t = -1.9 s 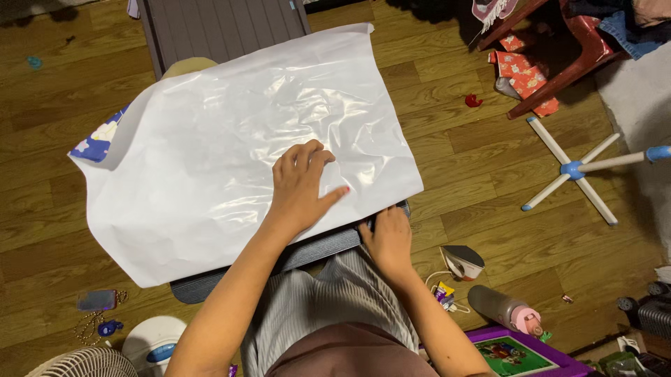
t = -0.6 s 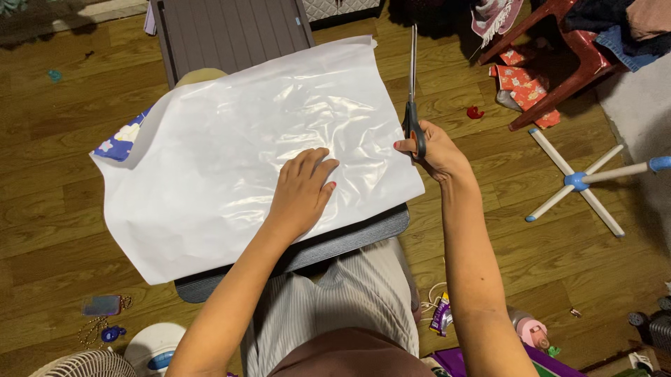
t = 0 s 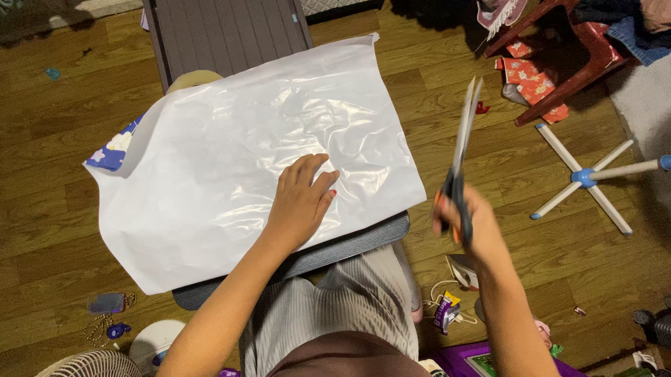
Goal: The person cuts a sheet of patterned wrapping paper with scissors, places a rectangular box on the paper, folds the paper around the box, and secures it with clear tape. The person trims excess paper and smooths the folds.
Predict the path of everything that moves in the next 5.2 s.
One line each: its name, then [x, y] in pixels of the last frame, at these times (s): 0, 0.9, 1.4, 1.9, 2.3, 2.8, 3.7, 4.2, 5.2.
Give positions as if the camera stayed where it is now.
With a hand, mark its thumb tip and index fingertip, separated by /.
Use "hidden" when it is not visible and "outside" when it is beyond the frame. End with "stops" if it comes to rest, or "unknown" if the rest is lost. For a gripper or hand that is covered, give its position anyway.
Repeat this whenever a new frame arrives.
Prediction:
purple patterned wrapping paper with white back: [259, 162] [261, 162] [260, 163] [256, 161] [248, 149] [227, 119] [223, 118] [231, 112] [229, 114]
black-handled scissors: [457, 173] [380, 275] [416, 259] [408, 102] [398, 91] [373, 56] [411, 89] [392, 54] [373, 214]
left hand: [334, 193]/[337, 175] [338, 195]/[339, 175] [340, 194]/[339, 175] [335, 187]/[334, 168] [325, 225]/[324, 158] [302, 189]/[305, 125] [298, 144]/[298, 115] [301, 139]/[301, 109] [307, 139]/[306, 108]
right hand: [439, 203]/[439, 203] [374, 305]/[382, 310] [401, 281]/[407, 282] [384, 143]/[404, 140] [374, 132]/[392, 127] [353, 100]/[367, 89] [389, 115]/[397, 118] [374, 96]/[385, 85] [371, 239]/[376, 246]

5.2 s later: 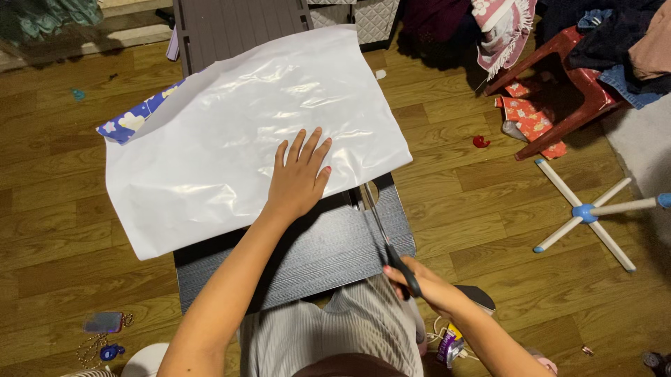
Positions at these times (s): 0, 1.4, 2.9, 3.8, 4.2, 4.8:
black-handled scissors: [387, 243] [365, 208] [356, 184] [353, 178] [352, 173] [351, 172]
left hand: [327, 169]/[328, 141] [327, 169]/[328, 140] [328, 168]/[326, 139] [327, 169]/[325, 138] [327, 168]/[324, 137] [316, 157]/[322, 136]
right hand: [385, 268]/[389, 276] [361, 230]/[372, 240] [349, 204]/[364, 216] [343, 195]/[358, 208] [339, 187]/[352, 199] [338, 184]/[353, 199]

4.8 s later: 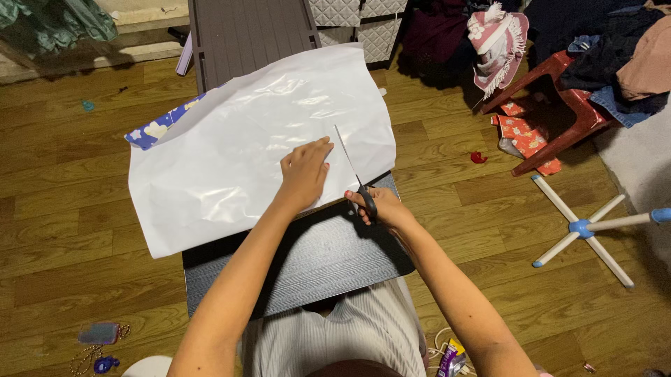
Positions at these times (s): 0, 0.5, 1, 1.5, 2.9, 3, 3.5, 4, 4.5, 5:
purple patterned wrapping paper with white back: [267, 150] [267, 150] [267, 150] [268, 149] [274, 167] [274, 170] [275, 172] stops
black-handled scissors: [359, 181] [359, 179] [356, 173] [357, 173] [364, 197] [364, 197] [363, 195] [361, 182] stops
left hand: [326, 165]/[332, 146] [328, 159]/[319, 129] [328, 160]/[320, 130] [331, 157]/[320, 125] [328, 144]/[319, 121] stops
right hand: [346, 193]/[360, 207] [348, 192]/[363, 207] [344, 186]/[359, 203] [344, 185]/[361, 202] [352, 214]/[366, 228] [352, 213]/[367, 227] [351, 211]/[365, 226] [350, 198]/[365, 215] stops

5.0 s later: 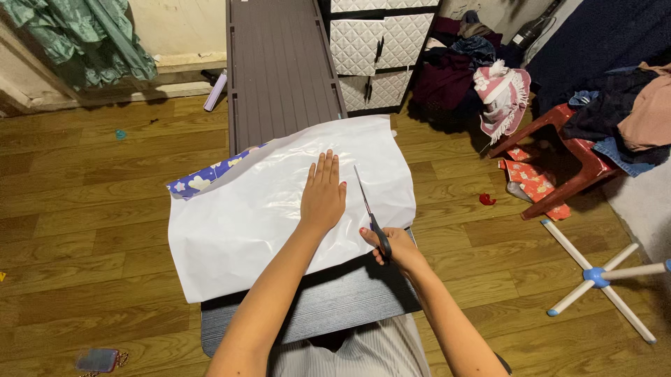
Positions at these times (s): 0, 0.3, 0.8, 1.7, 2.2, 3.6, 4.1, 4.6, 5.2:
purple patterned wrapping paper with white back: [294, 205] [294, 207] [294, 207] [298, 217] [297, 216] [301, 249] [302, 264] stops
black-handled scissors: [371, 216] [371, 216] [373, 221] [374, 241] [375, 242] [380, 275] [375, 296] [371, 295] [369, 300]
left hand: [343, 183]/[334, 157] [343, 184]/[334, 158] [346, 188]/[337, 160] [335, 158]/[325, 136] [344, 153]/[330, 153] [323, 200]/[325, 194] [308, 218]/[317, 200] [306, 216]/[314, 191] [315, 200]/[320, 188]
right hand: [361, 230]/[374, 246] [362, 230]/[375, 246] [362, 234]/[373, 251] [365, 258]/[376, 272] [366, 258]/[377, 272] [376, 302]/[389, 304] [370, 324]/[387, 324] [364, 323]/[379, 321] [362, 330]/[378, 329]

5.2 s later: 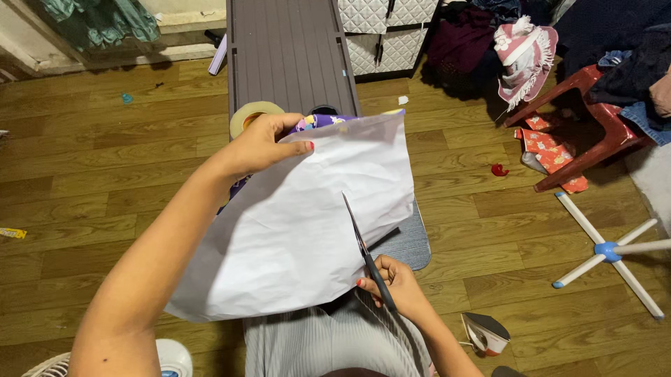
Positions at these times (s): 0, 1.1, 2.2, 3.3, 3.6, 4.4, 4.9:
purple patterned wrapping paper with white back: [294, 217] [295, 222] [296, 220] [300, 227] [300, 227] [301, 232] [300, 234]
black-handled scissors: [366, 253] [362, 254] [363, 252] [361, 244] [362, 243] [358, 241] [356, 239]
left hand: [311, 149]/[317, 138] [303, 155]/[307, 149] [305, 153]/[310, 143] [316, 166]/[323, 157] [316, 166]/[322, 156] [318, 177]/[318, 169] [316, 181]/[316, 173]
right hand: [358, 281]/[374, 281] [354, 281]/[372, 280] [354, 279]/[371, 278] [351, 271]/[366, 269] [351, 270]/[366, 270] [347, 268]/[365, 267] [344, 266]/[364, 266]

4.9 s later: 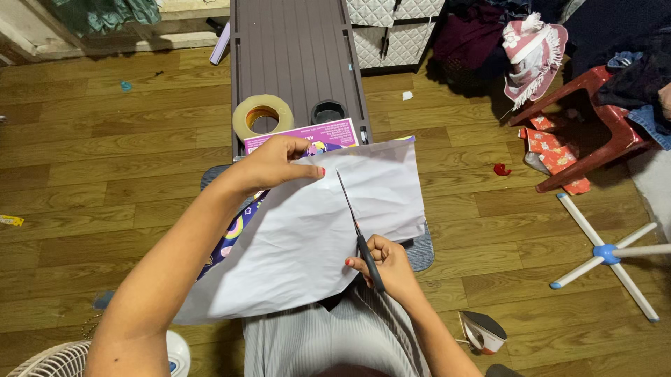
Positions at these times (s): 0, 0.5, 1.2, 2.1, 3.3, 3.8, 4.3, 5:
purple patterned wrapping paper with white back: [304, 228] [305, 235] [305, 236] [305, 237] [303, 242] stops
left hand: [321, 175]/[320, 168] [324, 185]/[320, 180] [326, 192]/[340, 160] [316, 191]/[331, 165] [311, 199]/[336, 159] [309, 197]/[333, 165] [310, 205]/[344, 160] [306, 208]/[341, 157]
right hand: [347, 261]/[367, 262] [344, 258]/[365, 259] [344, 256]/[363, 257] [342, 257]/[356, 257] [344, 260]/[353, 260] [353, 267]/[360, 265] [350, 261]/[357, 263] [353, 272]/[360, 269]

